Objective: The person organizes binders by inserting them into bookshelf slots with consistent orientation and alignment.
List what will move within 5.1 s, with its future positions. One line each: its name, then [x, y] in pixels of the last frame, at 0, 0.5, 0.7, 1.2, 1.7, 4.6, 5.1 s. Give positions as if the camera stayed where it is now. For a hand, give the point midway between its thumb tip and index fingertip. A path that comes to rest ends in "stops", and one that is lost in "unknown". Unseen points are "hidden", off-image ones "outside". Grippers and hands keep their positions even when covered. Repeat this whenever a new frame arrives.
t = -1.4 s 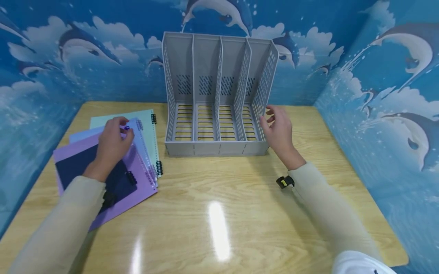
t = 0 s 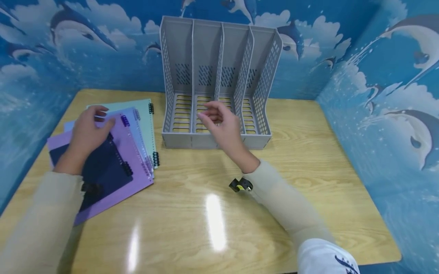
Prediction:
left hand: [108, 113] [95, 115] [87, 120] [70, 132] [62, 136] unknown
right hand: [200, 111] [175, 123] [165, 131] [145, 142] [137, 145] [119, 160] [120, 158]

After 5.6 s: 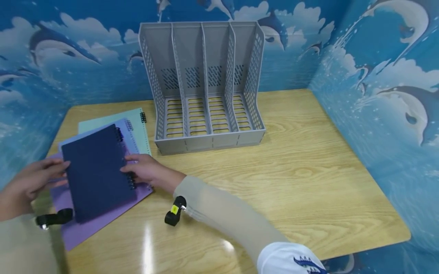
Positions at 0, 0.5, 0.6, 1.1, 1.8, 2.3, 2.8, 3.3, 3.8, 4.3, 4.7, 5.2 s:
dark navy spiral notebook: [98, 173] [111, 166] [112, 167] [124, 160] [144, 152] [159, 147] [173, 144] [180, 141] [182, 139] [186, 137] [190, 137] [194, 133]
right hand: [120, 165] [132, 162] [134, 162] [150, 158] [172, 149] [187, 144] [200, 141] [207, 139] [210, 137] [215, 135] [215, 137] [221, 135]

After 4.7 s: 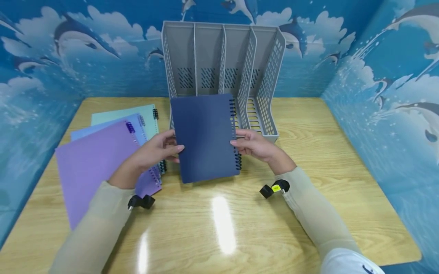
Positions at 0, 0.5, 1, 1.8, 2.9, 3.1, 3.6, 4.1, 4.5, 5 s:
dark navy spiral notebook: [206, 138] [210, 134] [219, 123] [228, 111] [241, 99] [248, 91] [264, 82] [275, 79] [283, 77] [288, 78]
left hand: [178, 139] [181, 141] [171, 121] [175, 126] stops
right hand: [229, 139] [235, 137] [242, 127] [248, 118] [258, 110] [263, 105] [275, 99] [282, 95] [288, 95] [293, 94]

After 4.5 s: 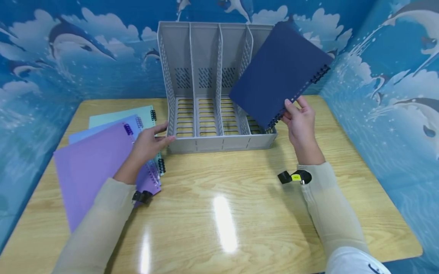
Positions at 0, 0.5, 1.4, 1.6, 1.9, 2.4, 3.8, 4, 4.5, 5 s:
dark navy spiral notebook: [280, 75] [285, 76] [296, 75] [297, 74] [301, 76] [290, 75] [277, 76] [276, 78] [274, 78] [272, 80]
right hand: [285, 93] [290, 93] [300, 93] [302, 93] [303, 94] [293, 93] [281, 95] [280, 95] [277, 95] [277, 93]

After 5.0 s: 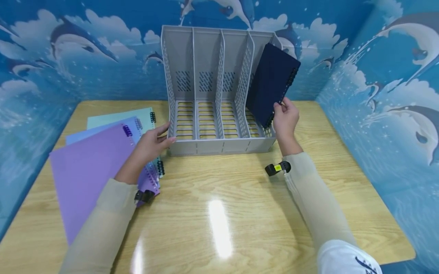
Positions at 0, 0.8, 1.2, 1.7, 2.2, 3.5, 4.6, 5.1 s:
dark navy spiral notebook: [272, 84] [266, 91] stops

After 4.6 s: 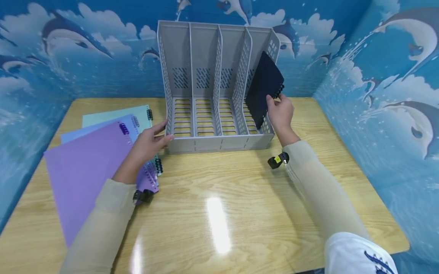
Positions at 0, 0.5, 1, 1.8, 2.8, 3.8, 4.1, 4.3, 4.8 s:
left hand: [169, 126] [169, 126] [169, 126] [169, 126] [166, 127] [142, 126] [131, 126] [125, 125] [118, 126]
right hand: [274, 92] [272, 91] [269, 91] [272, 87] [280, 87] [257, 94] [251, 96] [248, 97] [243, 97]

